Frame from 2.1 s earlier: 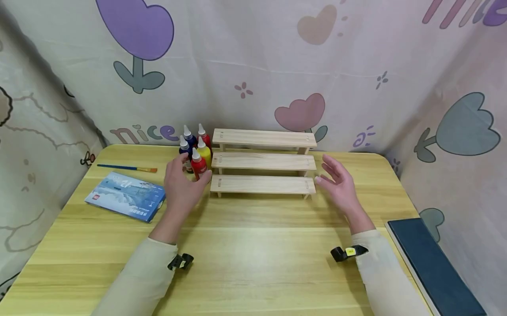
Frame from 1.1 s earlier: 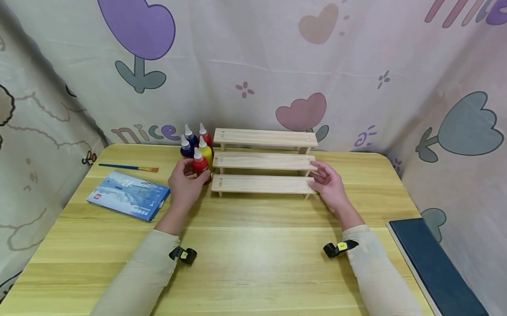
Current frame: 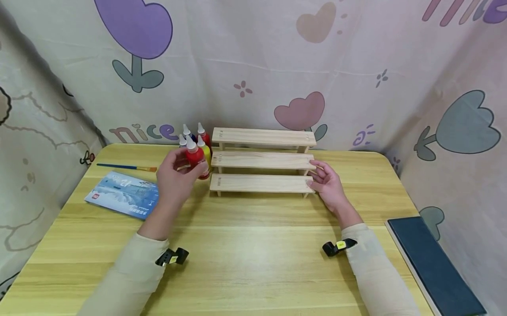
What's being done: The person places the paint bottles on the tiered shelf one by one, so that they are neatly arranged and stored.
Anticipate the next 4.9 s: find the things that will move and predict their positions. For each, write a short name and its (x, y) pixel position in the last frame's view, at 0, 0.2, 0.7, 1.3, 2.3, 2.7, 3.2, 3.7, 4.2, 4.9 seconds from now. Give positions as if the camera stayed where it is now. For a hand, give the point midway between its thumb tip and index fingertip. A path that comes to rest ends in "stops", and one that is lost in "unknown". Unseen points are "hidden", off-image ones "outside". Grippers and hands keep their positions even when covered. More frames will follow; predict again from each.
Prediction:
red paint bottle: (197, 160) (207, 150) (219, 127) (227, 116) stops
yellow paint bottle: (205, 153) (205, 153) (205, 153) (205, 153) (205, 153) (205, 153) (205, 158) (205, 157) (205, 161) (203, 168)
left hand: (190, 154) (200, 143) (213, 118) (223, 106) (200, 109) (185, 137) (194, 148) (195, 146) (191, 151) (192, 156)

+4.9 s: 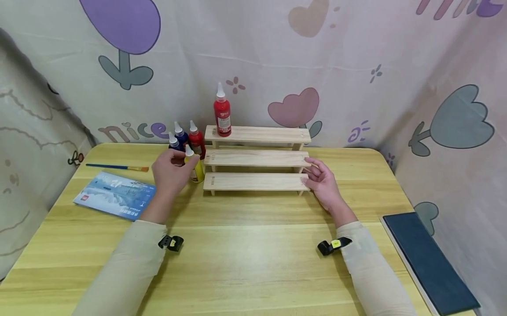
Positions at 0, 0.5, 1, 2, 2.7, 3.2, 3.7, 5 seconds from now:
yellow paint bottle: (194, 167) (191, 169) (191, 171) (191, 154) (237, 135) (269, 115) (290, 116) (298, 116)
left hand: (184, 155) (182, 159) (183, 161) (180, 141) (235, 122) (267, 100) (293, 99) (282, 114)

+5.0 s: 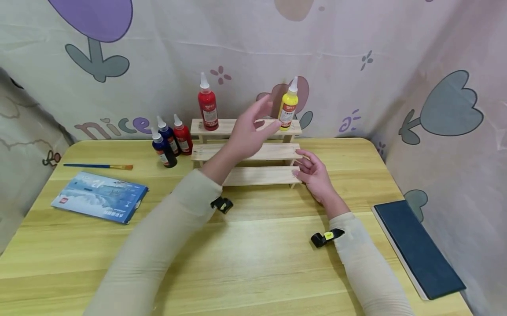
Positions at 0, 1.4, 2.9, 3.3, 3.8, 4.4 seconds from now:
dark blue paint bottle: (164, 151) (164, 151) (161, 157) (163, 139) (192, 131) (208, 137)
left hand: (270, 107) (144, 134) (150, 142) (150, 125) (182, 114) (202, 119)

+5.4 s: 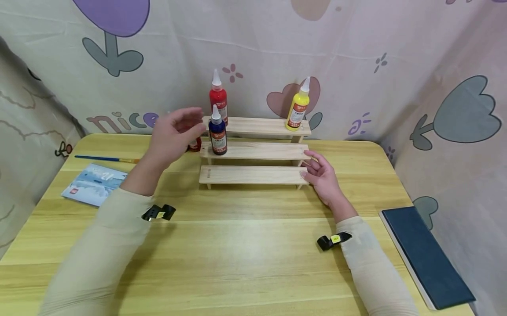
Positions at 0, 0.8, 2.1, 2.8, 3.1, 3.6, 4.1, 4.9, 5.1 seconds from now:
dark blue paint bottle: (183, 135) (183, 135) (173, 145) (175, 157) (197, 162) (240, 146) (275, 131) (292, 135) (294, 136)
left hand: (196, 116) (158, 119) (159, 130) (160, 141) (183, 145) (232, 128) (277, 113) (296, 120) (299, 120)

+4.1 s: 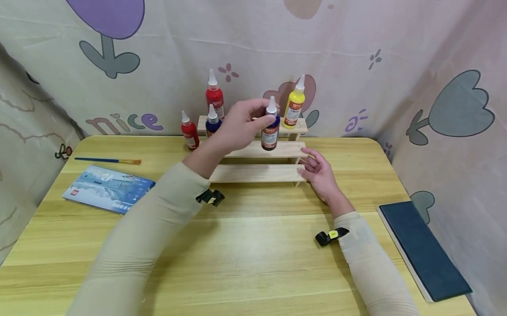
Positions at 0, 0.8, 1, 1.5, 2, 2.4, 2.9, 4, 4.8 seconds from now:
dark blue paint bottle: (270, 129) (289, 134) stops
left hand: (272, 112) (292, 118) (295, 118) (295, 118) (277, 137) (241, 172) (179, 142) (182, 122) (174, 124)

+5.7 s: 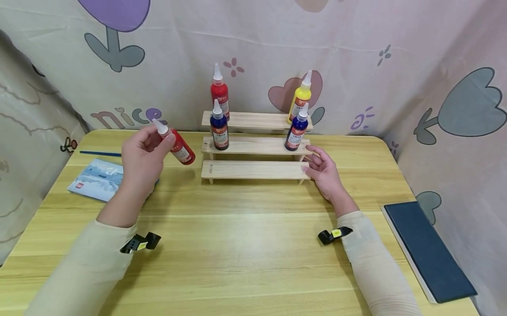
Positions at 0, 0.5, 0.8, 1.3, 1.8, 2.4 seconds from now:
red paint bottle: (177, 146) (202, 153) (220, 154) (249, 154) (260, 157) (263, 158)
left hand: (163, 129) (188, 138) (210, 140) (247, 142) (261, 146) (264, 148)

